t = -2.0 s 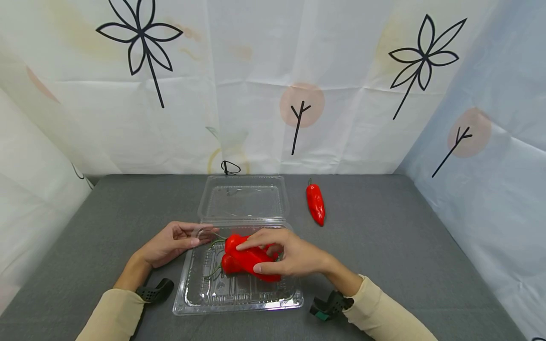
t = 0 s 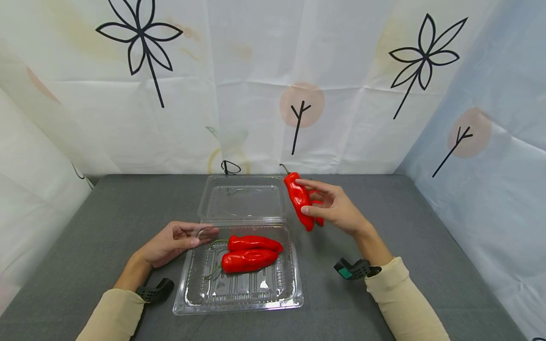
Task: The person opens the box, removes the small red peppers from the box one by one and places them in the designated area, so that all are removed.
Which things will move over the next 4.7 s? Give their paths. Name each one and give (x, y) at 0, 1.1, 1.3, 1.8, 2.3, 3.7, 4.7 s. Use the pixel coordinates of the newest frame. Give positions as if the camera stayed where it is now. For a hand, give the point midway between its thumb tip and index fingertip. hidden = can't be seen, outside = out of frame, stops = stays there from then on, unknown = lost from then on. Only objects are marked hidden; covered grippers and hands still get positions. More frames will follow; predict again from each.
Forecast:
small red pepper: (299, 201) (332, 190) (334, 194) (333, 199) stops
right hand: (299, 197) (332, 185) (333, 188) (332, 194) stops

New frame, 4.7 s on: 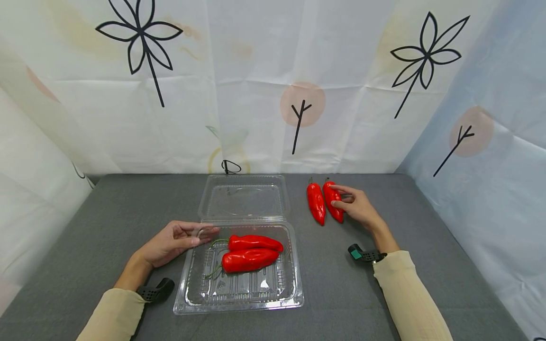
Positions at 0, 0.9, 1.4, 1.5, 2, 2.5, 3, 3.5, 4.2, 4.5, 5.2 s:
right hand: (332, 196) (335, 189) (329, 190) (328, 190) (321, 192) (309, 199) (295, 210) (286, 218) (276, 228) (272, 233) (256, 250)

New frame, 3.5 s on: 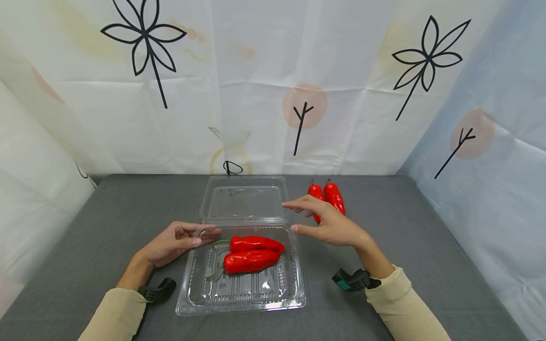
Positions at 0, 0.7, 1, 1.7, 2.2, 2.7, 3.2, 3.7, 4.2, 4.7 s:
right hand: (287, 219) (277, 229) (273, 233) (258, 251) (248, 262) (246, 269) (246, 269) (246, 270) (246, 276) (247, 281)

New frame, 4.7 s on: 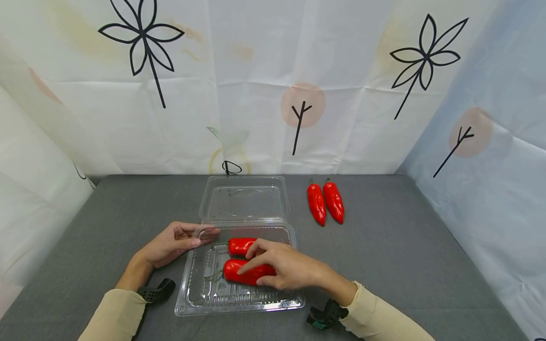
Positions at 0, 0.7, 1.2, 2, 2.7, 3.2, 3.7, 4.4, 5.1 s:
small red pepper: (250, 272) (249, 277) (248, 278) (246, 267) (253, 248) (259, 239) (267, 225) (278, 209) (300, 192)
right hand: (246, 281) (245, 288) (245, 290) (241, 276) (251, 250) (256, 238) (265, 224) (277, 208) (300, 190)

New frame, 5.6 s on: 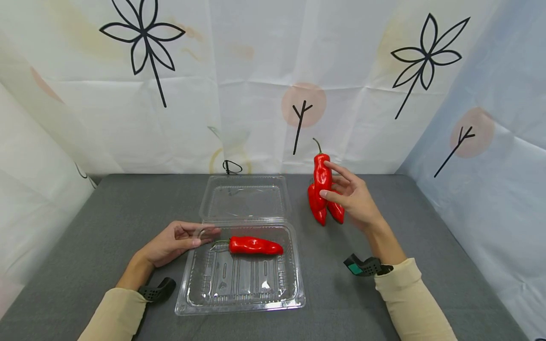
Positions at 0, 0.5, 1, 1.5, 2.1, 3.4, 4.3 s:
small red pepper: (322, 180) (344, 175) (357, 180) (358, 190) (354, 200) stops
right hand: (323, 177) (345, 172) (357, 175) (357, 186) (352, 196) stops

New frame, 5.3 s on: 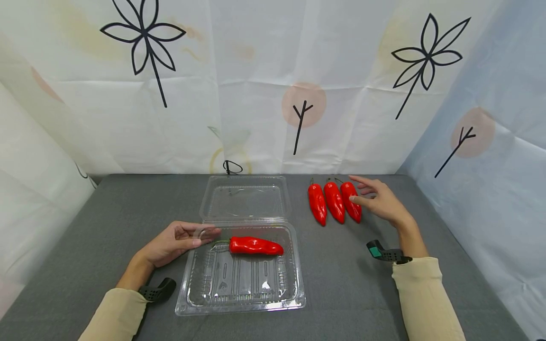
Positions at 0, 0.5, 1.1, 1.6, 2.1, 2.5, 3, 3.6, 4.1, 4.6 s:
right hand: (350, 188) (341, 187) (325, 193) (312, 200) (298, 209) (284, 219) (268, 231) (255, 239) (250, 243) (245, 249)

